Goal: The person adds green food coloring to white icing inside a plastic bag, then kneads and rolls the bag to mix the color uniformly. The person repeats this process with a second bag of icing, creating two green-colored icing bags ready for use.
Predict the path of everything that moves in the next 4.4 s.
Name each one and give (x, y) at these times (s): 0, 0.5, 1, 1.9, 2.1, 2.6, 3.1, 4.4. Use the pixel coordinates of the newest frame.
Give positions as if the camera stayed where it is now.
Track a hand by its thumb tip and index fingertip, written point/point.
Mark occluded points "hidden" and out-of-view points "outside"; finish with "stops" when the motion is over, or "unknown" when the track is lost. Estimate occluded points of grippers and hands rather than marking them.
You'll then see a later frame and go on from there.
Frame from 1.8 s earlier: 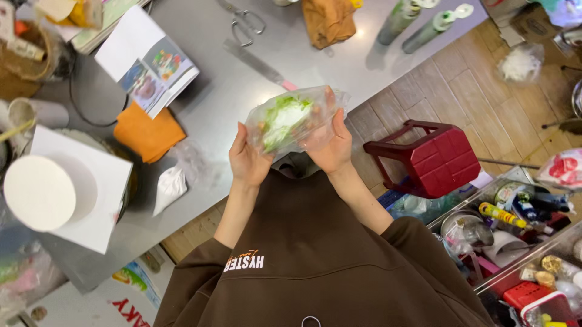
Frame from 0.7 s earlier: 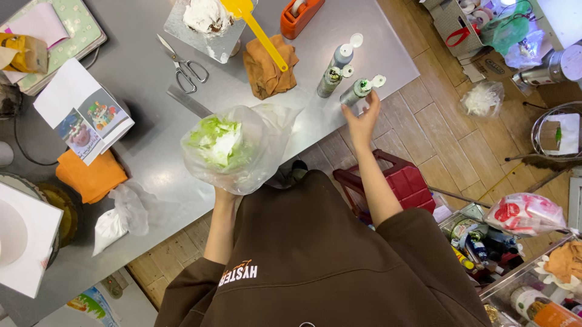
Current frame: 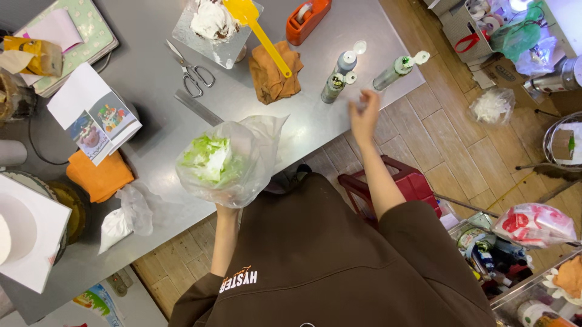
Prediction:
clear piping bag with green icing: (221, 161) (227, 159) (259, 145) (274, 169) (274, 168) (279, 165) (267, 165) (243, 178)
blue-grey coloring bottle with clean white cap: (344, 64) (369, 47) (367, 62) (339, 136) (338, 141) (335, 155) (363, 127) (339, 114)
left hand: (247, 180)/(227, 160) (251, 182)/(228, 160) (275, 171)/(251, 140) (292, 194)/(259, 149) (290, 195)/(258, 148) (296, 191)/(264, 143) (282, 191)/(255, 154) (258, 202)/(239, 178)
right hand: (349, 102)/(363, 89) (353, 56)/(373, 34) (348, 95)/(354, 54) (337, 163)/(313, 144) (336, 168)/(315, 150) (338, 180)/(312, 159) (342, 159)/(348, 121) (316, 99)/(334, 84)

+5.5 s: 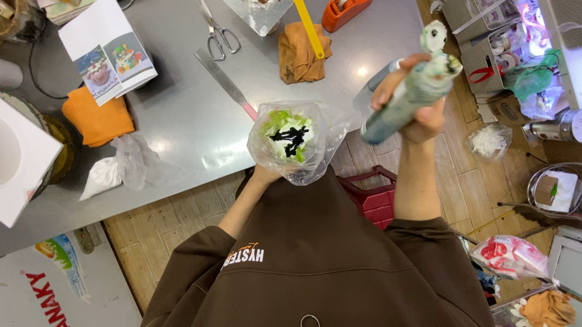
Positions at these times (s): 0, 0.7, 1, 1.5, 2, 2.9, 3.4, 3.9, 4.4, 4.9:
clear piping bag with green icing: (291, 139) (301, 133) (302, 132) (280, 122) (258, 126) (149, 178) (118, 172) (87, 187) (70, 224) (89, 189)
dark green coloring bottle with dark stained cap: (409, 100) (366, 93) (368, 94) (360, 80) (359, 85) (325, 95) stops
left hand: (298, 167)/(284, 127) (313, 158)/(288, 105) (312, 160)/(288, 105) (286, 143)/(264, 115) (275, 141)/(236, 105) (147, 196)/(102, 164) (85, 213)/(31, 167) outside (1, 267)/outside outside
right hand: (411, 107)/(400, 61) (339, 107)/(317, 98) (347, 116)/(327, 90) (349, 82)/(374, 59) (352, 88)/(368, 72) (225, 128)/(224, 130) (145, 186)/(145, 156) (136, 203)/(129, 162) (139, 202)/(118, 206) (141, 193)/(144, 163)

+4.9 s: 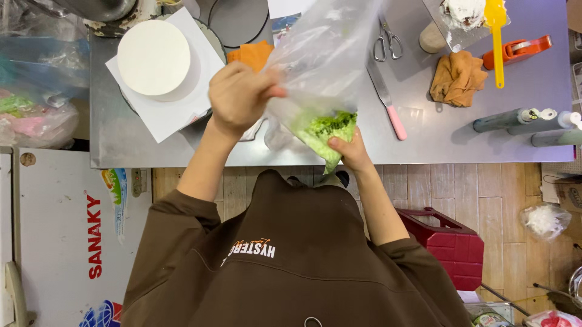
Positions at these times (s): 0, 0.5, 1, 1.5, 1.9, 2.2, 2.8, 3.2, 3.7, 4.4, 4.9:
clear piping bag with green icing: (326, 118) (333, 126) (391, 118) (395, 125) (388, 110) (364, 102) (327, 141) (334, 176) (287, 155) (387, 149) (373, 160)
folded bright orange cloth: (251, 55) (251, 55) (251, 55) (253, 65) (252, 61) (254, 73) stops
left hand: (291, 91)/(270, 80) (299, 102)/(292, 94) (272, 77)/(272, 76) (263, 67)/(257, 60) (273, 65)/(258, 60) (283, 80)/(248, 61) (325, 157)/(315, 111) (325, 179)/(329, 171) (347, 164)/(337, 159) (328, 132)/(326, 126) (355, 196)/(362, 164)
right hand: (331, 141)/(328, 117) (341, 144)/(321, 131) (392, 136)/(381, 124) (399, 144)/(394, 134) (386, 129)/(386, 118) (381, 120)/(378, 100) (326, 151)/(323, 135) (296, 160)/(287, 146) (283, 146)/(273, 136) (485, 152)/(441, 158) (426, 144)/(394, 132)

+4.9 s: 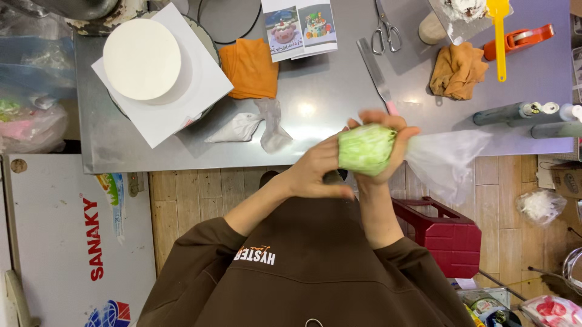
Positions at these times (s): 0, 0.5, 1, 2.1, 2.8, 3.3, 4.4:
clear piping bag with green icing: (368, 150) (348, 151) (328, 148) (356, 164) (366, 152) (365, 153) (314, 161)
left hand: (351, 187)/(356, 154) (349, 186)/(353, 144) (342, 166)/(340, 142) (356, 202)/(356, 181) (363, 187)/(360, 152) (357, 186)/(362, 162) (319, 155)/(326, 146)
right hand: (421, 132)/(389, 121) (375, 149)/(366, 106) (360, 148)/(327, 117) (386, 136)/(365, 99) (402, 154)/(388, 111) (406, 160)/(386, 114) (330, 160)/(305, 136)

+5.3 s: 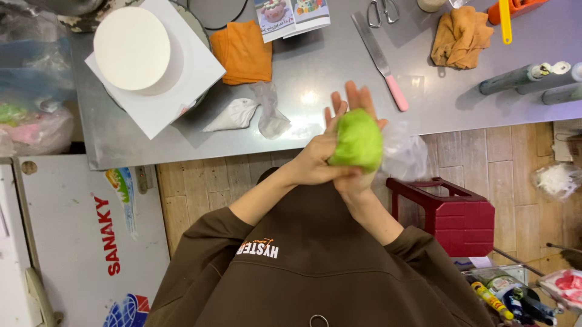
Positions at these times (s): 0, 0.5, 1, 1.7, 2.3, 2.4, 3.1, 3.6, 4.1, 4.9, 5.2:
clear piping bag with green icing: (358, 142) (361, 154) (346, 163) (368, 131) (316, 131) (322, 136) (188, 105) (203, 106) (221, 119) (280, 138) (327, 123)
left hand: (360, 178)/(361, 157) (367, 189)/(366, 167) (349, 182)/(349, 165) (337, 178)/(332, 168) (314, 144)/(309, 105) (332, 165)/(326, 136) (207, 134)/(194, 101) (215, 141)/(207, 101) (246, 151)/(206, 99) (298, 147)/(299, 131) (318, 157)/(314, 145)
right hand: (387, 124)/(363, 87) (394, 133)/(361, 98) (408, 154)/(380, 115) (415, 91)/(402, 47) (346, 135)/(310, 103) (349, 104)/(318, 74) (198, 85)/(158, 58) (213, 84)/(174, 61) (237, 87)/(191, 71) (286, 134)/(258, 116) (345, 89)/(306, 75)

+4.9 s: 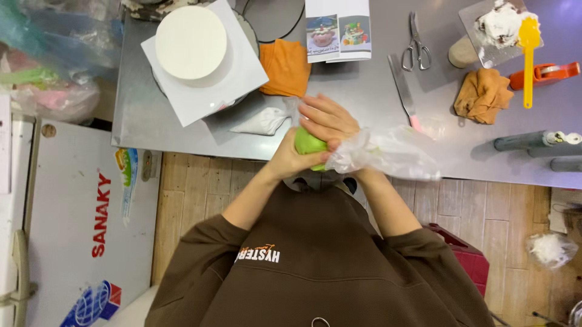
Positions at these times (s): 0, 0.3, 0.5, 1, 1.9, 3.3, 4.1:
clear piping bag with green icing: (314, 147) (360, 142) (321, 165) (347, 164) (372, 147) (386, 156) (361, 146)
left hand: (327, 159)/(330, 145) (340, 174)/(339, 161) (323, 160)/(331, 151) (359, 197)/(363, 169) (392, 190)/(380, 143) (351, 171)/(348, 151) (334, 155)/(336, 126)
right hand: (326, 144)/(299, 122) (391, 115)/(355, 94) (325, 156)/(304, 136) (372, 138)/(356, 101) (402, 139)/(387, 108) (440, 154)/(406, 137) (419, 132)/(393, 154)

